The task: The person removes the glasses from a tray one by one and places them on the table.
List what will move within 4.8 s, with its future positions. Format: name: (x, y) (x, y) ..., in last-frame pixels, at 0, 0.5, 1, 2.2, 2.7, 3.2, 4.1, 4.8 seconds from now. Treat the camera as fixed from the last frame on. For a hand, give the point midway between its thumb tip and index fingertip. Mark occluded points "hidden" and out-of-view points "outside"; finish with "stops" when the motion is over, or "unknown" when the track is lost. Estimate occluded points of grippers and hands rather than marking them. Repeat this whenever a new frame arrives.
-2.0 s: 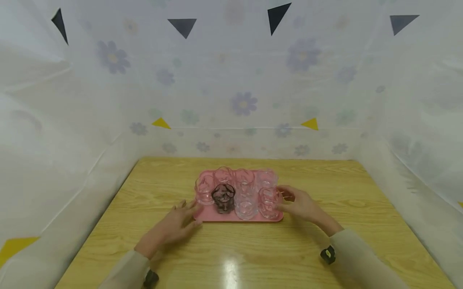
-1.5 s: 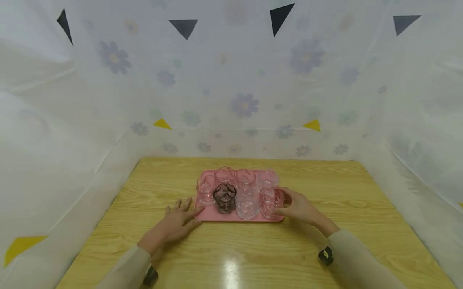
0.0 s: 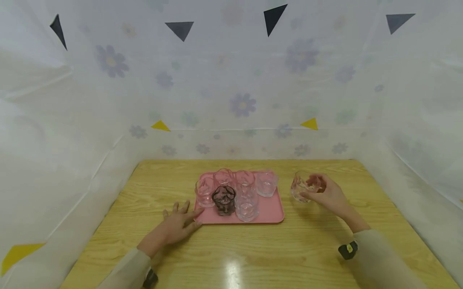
pink glass: (304, 187) (331, 183) (349, 179) (361, 183) stops
right hand: (308, 185) (335, 181) (354, 177) (368, 182) (370, 181) (367, 171) (303, 174) (276, 181)

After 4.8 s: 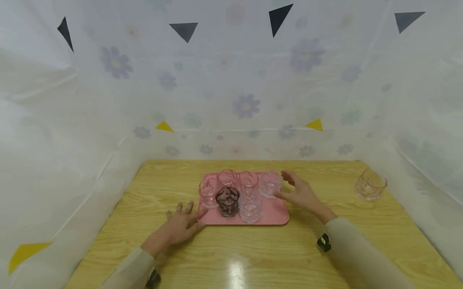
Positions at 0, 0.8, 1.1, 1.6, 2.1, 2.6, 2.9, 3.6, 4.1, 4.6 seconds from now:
clear glass: (271, 185) (271, 185) (271, 184) (272, 183) (298, 180) (324, 182) (334, 184) (341, 186) stops
right hand: (280, 182) (273, 179) (272, 180) (274, 179) (300, 174) (327, 176) (336, 179) (344, 181) (347, 183) (348, 181)

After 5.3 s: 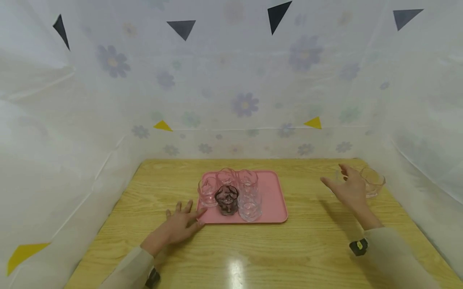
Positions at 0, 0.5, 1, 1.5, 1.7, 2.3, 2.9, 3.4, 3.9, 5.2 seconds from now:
clear glass: (250, 205) (250, 205) (250, 205) (250, 205) (250, 205) (251, 204) (252, 203) (274, 190) (299, 181) (315, 181)
right hand: (333, 171) (289, 179) (263, 188) (254, 196) (252, 198) (250, 199) (251, 199) (274, 183) (301, 173) (317, 173)

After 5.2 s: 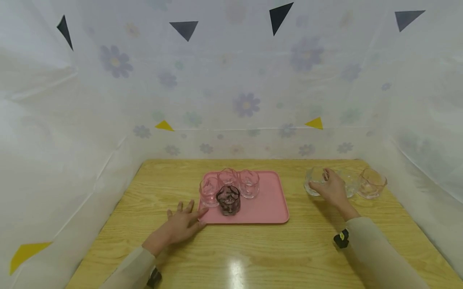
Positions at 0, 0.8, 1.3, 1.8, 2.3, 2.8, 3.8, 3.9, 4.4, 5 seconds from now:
pink glass: (249, 184) (249, 184) (249, 184) (249, 184) (249, 184) (250, 185) (255, 185) (259, 185) (290, 189) (324, 197)
right hand: (318, 174) (319, 174) (313, 167) (280, 169) (260, 178) (251, 179) (254, 180) (259, 181) (289, 184) (325, 191)

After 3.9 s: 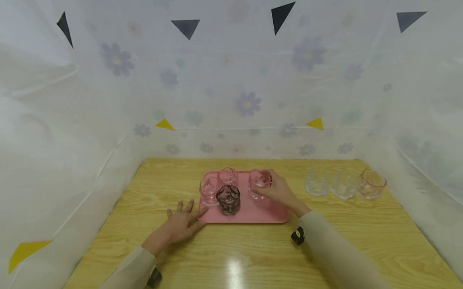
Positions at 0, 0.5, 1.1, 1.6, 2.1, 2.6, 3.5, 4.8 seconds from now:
pink glass: (260, 185) (291, 188) (324, 196) (355, 201) (376, 205) (384, 206) (389, 205) (389, 205)
right hand: (259, 181) (289, 184) (325, 191) (355, 197) (381, 199) (391, 201) (389, 187) (293, 182)

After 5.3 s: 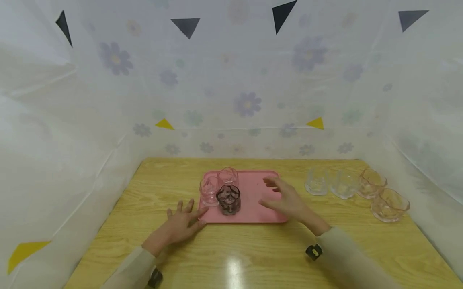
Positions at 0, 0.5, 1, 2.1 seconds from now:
dark smoky glass: (229, 199) (229, 199) (229, 200) (245, 196)
right hand: (263, 190) (242, 198) (233, 198) (247, 196)

